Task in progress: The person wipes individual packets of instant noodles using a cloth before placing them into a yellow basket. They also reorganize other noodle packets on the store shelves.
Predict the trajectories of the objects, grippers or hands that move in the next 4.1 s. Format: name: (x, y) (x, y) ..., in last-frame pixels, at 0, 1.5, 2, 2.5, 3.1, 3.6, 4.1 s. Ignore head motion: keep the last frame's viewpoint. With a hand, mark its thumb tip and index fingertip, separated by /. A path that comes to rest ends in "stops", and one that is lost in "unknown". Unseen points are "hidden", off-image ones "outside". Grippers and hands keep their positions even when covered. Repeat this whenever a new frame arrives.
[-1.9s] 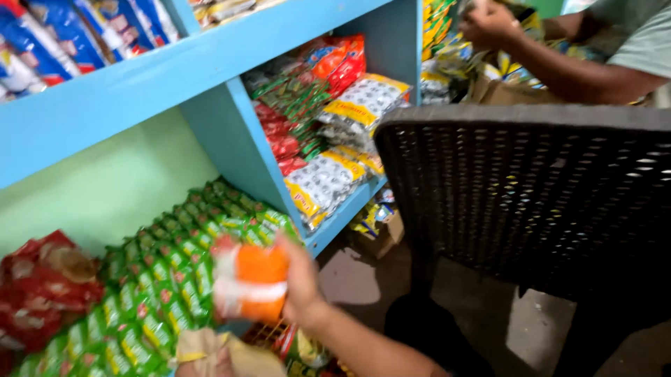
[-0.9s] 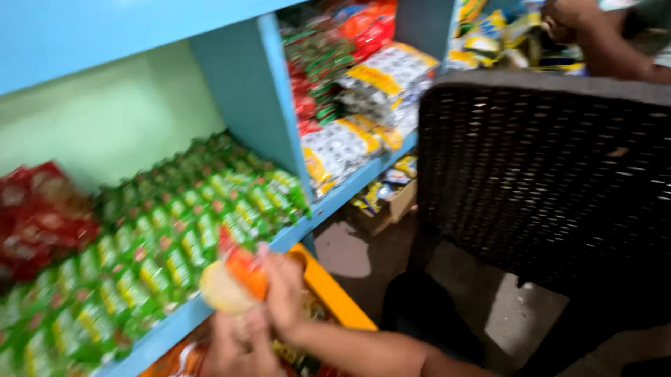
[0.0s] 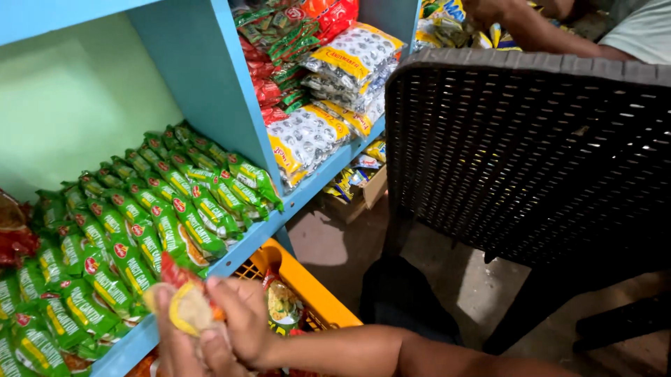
red and orange noodle packet: (187, 283) (209, 315) (192, 305) (206, 265) (166, 350) (207, 309) (180, 264)
beige cloth with yellow trim: (189, 310) (153, 298) hidden hidden (111, 322) (160, 310) (199, 298)
left hand: (200, 330)/(168, 295) (220, 284)/(199, 295) unknown
right hand: (215, 281)/(203, 311) (198, 286)/(192, 304) (200, 281)/(204, 308) (222, 247)/(211, 268) (184, 321)/(177, 342) (202, 282)/(194, 306) (218, 257)/(221, 286)

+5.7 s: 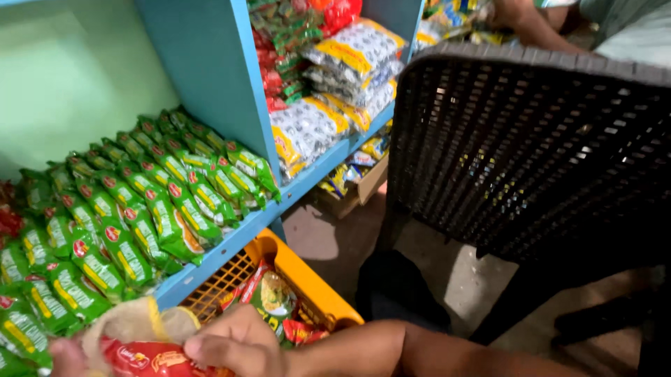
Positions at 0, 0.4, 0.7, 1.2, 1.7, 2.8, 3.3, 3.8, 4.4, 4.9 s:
red and orange noodle packet: (155, 359) (207, 293) (215, 262) (224, 303) (199, 339) (183, 376) (224, 263) (201, 328) (221, 249) (193, 340)
beige cloth with yellow trim: hidden (157, 307) (227, 310) (145, 328) (157, 359) outside (194, 315) (170, 375) (191, 317) outside
right hand: (199, 344)/(237, 370) (225, 278)/(216, 308) (242, 233)/(211, 256) (220, 264)/(194, 282) (199, 291)/(189, 307) (180, 329)/(204, 350) (241, 237)/(213, 252) (208, 283)/(188, 297) (263, 237)/(247, 240) (204, 289)/(193, 308)

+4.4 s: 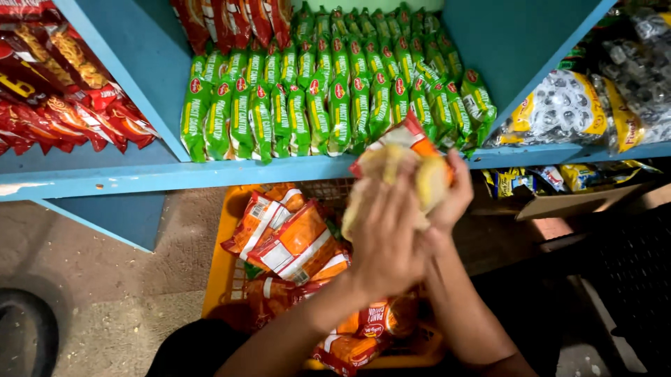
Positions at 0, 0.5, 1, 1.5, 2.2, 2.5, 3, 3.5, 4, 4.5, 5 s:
red and orange noodle packet: (411, 147) (366, 201) (396, 172) (417, 135) (366, 215) (385, 210) (402, 240) (385, 236) (366, 230) (420, 156) (399, 192)
beige cloth with yellow trim: (401, 183) (320, 207) (371, 224) (414, 193) (324, 176) (322, 180) (369, 189) (389, 180) (336, 201) (410, 199) (349, 159)
left hand: (445, 230)/(417, 172) (314, 137)/(340, 152) (343, 168)/(347, 166) (431, 231)/(406, 208) (337, 195)/(337, 171) (330, 198)/(336, 178) (401, 241)/(380, 173) (439, 242)/(404, 185) (340, 177)/(350, 182) (445, 256)/(413, 195) (375, 179)/(347, 144)
right hand: (455, 163)/(439, 156) (401, 169)/(382, 178) (440, 159)/(419, 142) (440, 153)/(423, 142) (386, 169)/(362, 179) (409, 178)/(387, 192) (443, 171)/(411, 146) (434, 160)/(405, 147) (392, 190)/(363, 198) (462, 147)/(405, 145) (429, 162)/(398, 161)

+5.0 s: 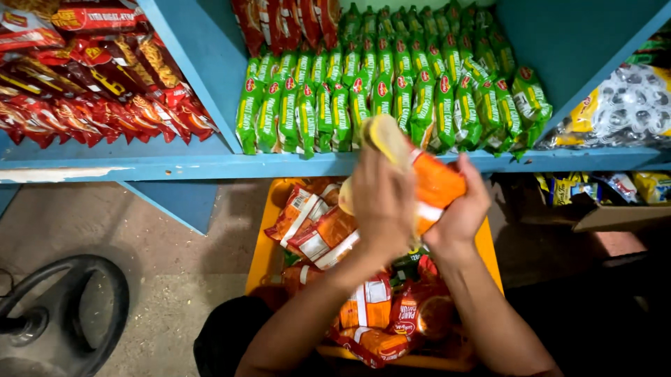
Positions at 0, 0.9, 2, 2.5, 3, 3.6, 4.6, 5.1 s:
red and orange noodle packet: (433, 186) (410, 185) (410, 134) (398, 140) (390, 144) (449, 186) (427, 191) (440, 140)
beige cloth with yellow trim: (385, 152) (351, 208) (437, 177) (441, 190) (433, 172) (404, 153) (393, 154) (495, 169)
left hand: (409, 170)/(384, 138) (369, 174)/(366, 146) (434, 214)/(438, 175) (481, 248)/(458, 200) (465, 224)/(443, 170) (434, 170)/(404, 138) (408, 157)/(389, 164) (509, 246)/(498, 197)
right hand: (465, 158)/(434, 156) (457, 154)/(433, 154) (482, 170)/(435, 154) unknown

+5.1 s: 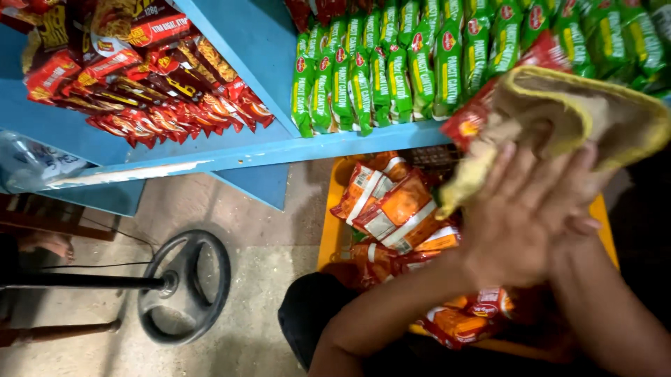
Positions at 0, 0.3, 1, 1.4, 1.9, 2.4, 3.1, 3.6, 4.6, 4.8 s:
red and orange noodle packet: (498, 94) (467, 155) (436, 119) (433, 117) (438, 183) (502, 101) (474, 142) (510, 107) (483, 204) (491, 207)
beige cloth with yellow trim: (561, 120) (423, 98) (357, 106) (341, 103) (407, 132) (383, 99) (409, 168) (424, 113) (442, 110) (425, 108)
left hand: (581, 212)/(565, 154) (429, 109)/(427, 97) (369, 87)/(372, 84) (363, 90)/(355, 89) (433, 150)/(412, 141) (396, 119)/(385, 121) (409, 111)/(399, 111) (431, 127)/(419, 101) (440, 152)/(436, 84) (402, 137)/(421, 94)
right hand: (597, 179)/(567, 134) (520, 130)/(483, 137) (489, 117)/(489, 98) (512, 107)/(513, 95) (453, 191)/(443, 131) (551, 105)/(511, 100) (462, 153)/(454, 131) (551, 97)/(497, 84) (455, 189)/(469, 115) (439, 214)/(449, 145)

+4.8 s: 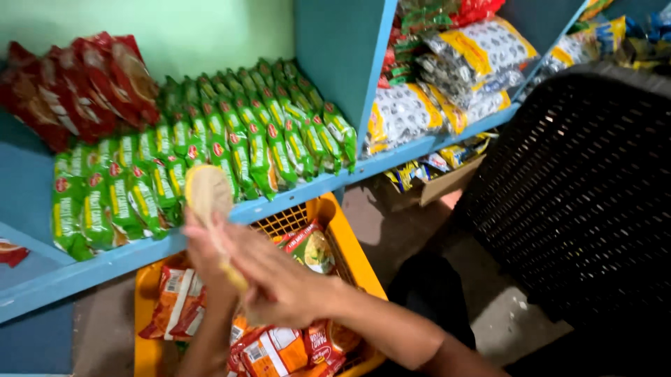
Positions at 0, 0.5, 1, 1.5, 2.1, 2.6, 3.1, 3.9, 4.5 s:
red and orange noodle packet: (272, 264) (282, 265) (246, 287) (283, 233) (267, 288) (292, 222) (285, 184) (269, 217) (265, 239)
beige cloth with yellow trim: (210, 204) (233, 215) (195, 238) (240, 299) (246, 281) (281, 231) (311, 222) (211, 233) (220, 235)
left hand: (192, 232)/(206, 194) (239, 242)/(221, 207) (137, 226)/(167, 211) (242, 256)/(245, 258) (202, 221)/(199, 208) (288, 237)/(231, 207) (312, 244)/(283, 201) (233, 237)/(218, 206) (238, 235)/(220, 209)
right hand: (245, 285)/(225, 229) (268, 268)/(238, 207) (281, 298)/(213, 234) (318, 202)/(268, 178) (249, 289)/(226, 235) (305, 206)/(262, 196) (324, 185)/(283, 161) (311, 184)/(302, 164) (272, 213)/(261, 199)

